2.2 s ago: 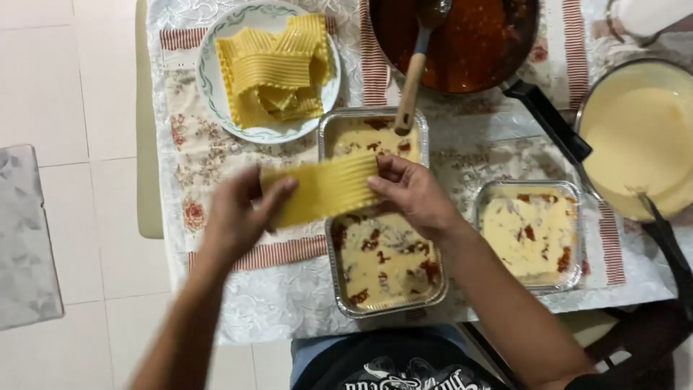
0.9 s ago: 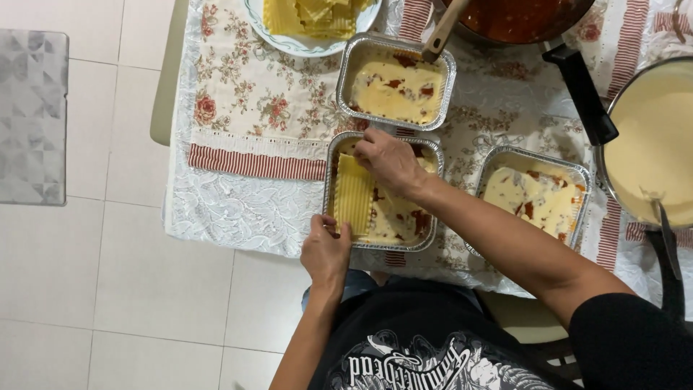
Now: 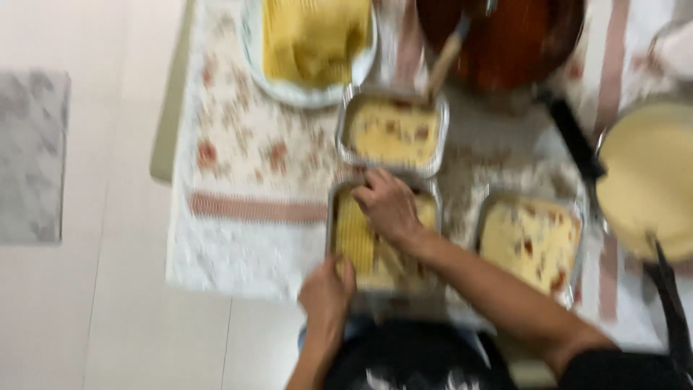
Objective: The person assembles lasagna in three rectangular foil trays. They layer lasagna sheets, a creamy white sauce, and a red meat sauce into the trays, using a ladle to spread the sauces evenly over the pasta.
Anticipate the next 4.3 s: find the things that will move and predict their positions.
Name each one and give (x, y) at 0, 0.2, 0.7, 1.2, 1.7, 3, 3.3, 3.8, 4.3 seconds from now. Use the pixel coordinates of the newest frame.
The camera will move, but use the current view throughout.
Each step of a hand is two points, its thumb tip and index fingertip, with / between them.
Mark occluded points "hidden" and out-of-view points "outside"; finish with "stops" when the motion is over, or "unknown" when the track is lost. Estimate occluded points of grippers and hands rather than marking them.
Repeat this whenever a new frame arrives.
ridged yellow lasagna sheet: (316, 24) (316, 24) (316, 24) (298, 33) (312, 29) outside outside outside (311, 36)
left hand: (346, 262)/(340, 258) (282, 234)/(266, 222) (118, 231)/(88, 226) (121, 233)/(96, 224) (196, 71)/(195, 60) outside outside (345, 22)/(343, 19) (306, 10)/(304, 14)
right hand: (363, 198)/(363, 199) (361, 65)/(368, 72) outside (289, 22)/(292, 16) (318, 25)/(327, 15) outside outside outside (343, 85)/(322, 47)

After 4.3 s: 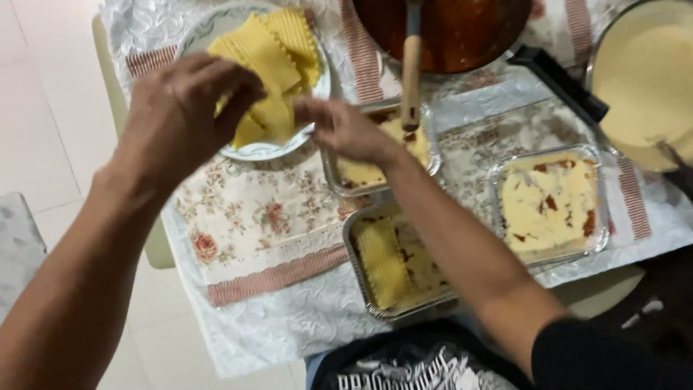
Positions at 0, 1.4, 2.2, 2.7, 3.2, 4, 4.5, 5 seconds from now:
ridged yellow lasagna sheet: (266, 115) (420, 261) (419, 257) (421, 269) stops
ridged yellow lasagna sheet: hidden (234, 106) (234, 106) (234, 106) (234, 108) outside (416, 232) (453, 259)
left hand: (251, 93)/(251, 99) (412, 230)/(404, 226) (410, 242)/(402, 238) (247, 121)/(254, 122) (237, 67)/(231, 50) outside (446, 235)/(429, 243) (446, 234)/(439, 231)
right hand: (319, 146)/(282, 118) (445, 284)/(447, 271) (444, 287)/(439, 285) (466, 278)/(460, 266) (450, 277)/(449, 260) (440, 261)/(438, 237) (464, 270)/(446, 234) (483, 303)/(475, 307)

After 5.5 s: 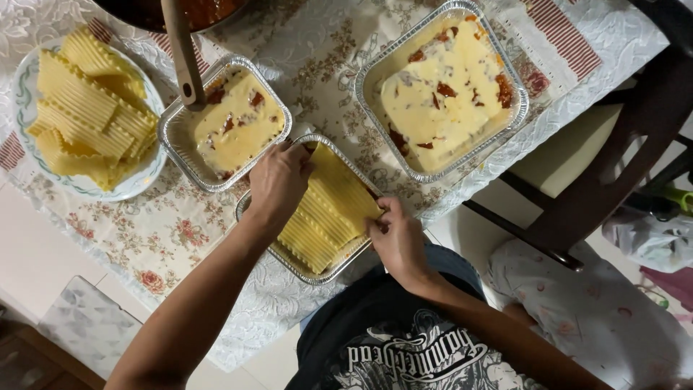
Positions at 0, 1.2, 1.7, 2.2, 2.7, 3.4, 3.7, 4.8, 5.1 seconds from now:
ridged yellow lasagna sheet: (344, 188) (341, 190) (337, 189) (311, 198) stops
ridged yellow lasagna sheet: hidden hidden hidden (36, 147) (70, 138) outside outside (8, 164) (65, 148)
left hand: (311, 171)/(305, 167) (331, 201)/(317, 185) (333, 203)/(327, 196) (86, 198)/(95, 202) (22, 131)/(28, 104) outside outside outside (12, 161)/(19, 156)
right hand: (369, 219)/(376, 208) (375, 228)/(366, 213) (366, 230)/(354, 210) (353, 209)/(347, 187) (354, 239)/(349, 216) (347, 224)/(341, 205) (346, 228)/(339, 206) (51, 159)/(48, 141) (105, 128)/(107, 123)

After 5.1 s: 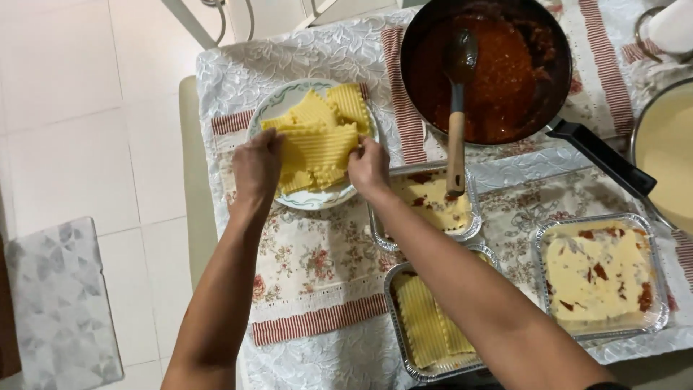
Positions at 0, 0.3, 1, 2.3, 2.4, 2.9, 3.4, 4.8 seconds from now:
ridged yellow lasagna sheet: (316, 147) (296, 142) (312, 137) outside outside (657, 268) (590, 294) (558, 279)
left hand: (284, 138)/(283, 135) (274, 140)/(243, 136) (275, 132)/(276, 132) (668, 300)/(659, 296) (655, 286)/(644, 282) (646, 285)/(624, 278) (603, 330)/(583, 326) (576, 319)/(559, 324)
right hand: (353, 150)/(349, 146) (323, 131)/(324, 127) (361, 136)/(356, 113) outside outside outside (594, 261)/(594, 260) (557, 251)/(560, 250)

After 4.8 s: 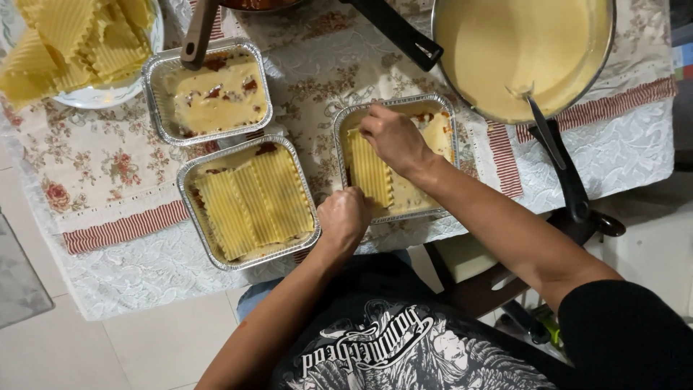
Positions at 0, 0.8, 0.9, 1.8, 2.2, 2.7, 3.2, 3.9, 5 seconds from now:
ridged yellow lasagna sheet: (26, 71) (26, 71) (20, 57) outside (30, 9) (59, 7) outside (247, 129) (407, 161)
left hand: (369, 202)/(359, 209) (67, 112)/(72, 114) (17, 92)/outside outside outside (32, 7)/(31, 19) outside (199, 81)/(207, 69) (401, 120)/(396, 120)
right hand: (363, 138)/(365, 136) (374, 128)/(364, 116) (367, 133)/(362, 113) (167, 139)/(164, 116) (178, 132)/(175, 111) (191, 143)/(185, 122) (186, 157)/(176, 131) (271, 177)/(285, 156) (416, 196)/(434, 186)

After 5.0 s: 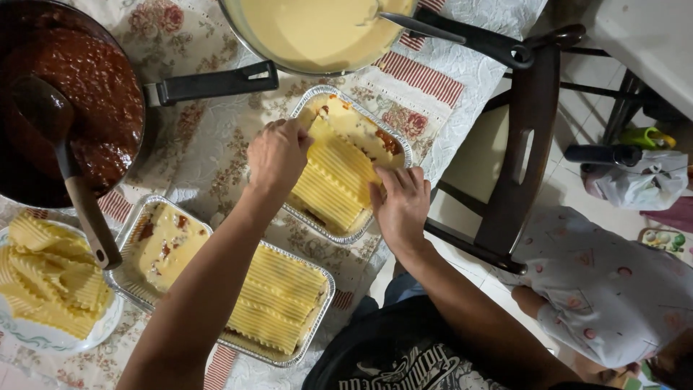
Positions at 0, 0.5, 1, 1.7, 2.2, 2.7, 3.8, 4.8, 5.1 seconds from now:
ridged yellow lasagna sheet: hidden hidden hidden hidden (5, 290) (5, 290) outside (10, 348) (8, 350)
left hand: (305, 141)/(301, 145) (307, 143)/(298, 146) (319, 161)/(311, 157) (269, 172)/(258, 171) outside (48, 326)/(36, 341) (46, 286)/(1, 284) (19, 355)/(25, 356) outside/(9, 385)
right hand: (372, 186)/(375, 169) (378, 185)/(378, 185) (364, 191)/(366, 189) (375, 198)/(362, 184) (315, 239)/(291, 235) (254, 275)/(233, 271) (234, 305)/(211, 304) (71, 272)/(69, 254) (88, 264)/(89, 249)

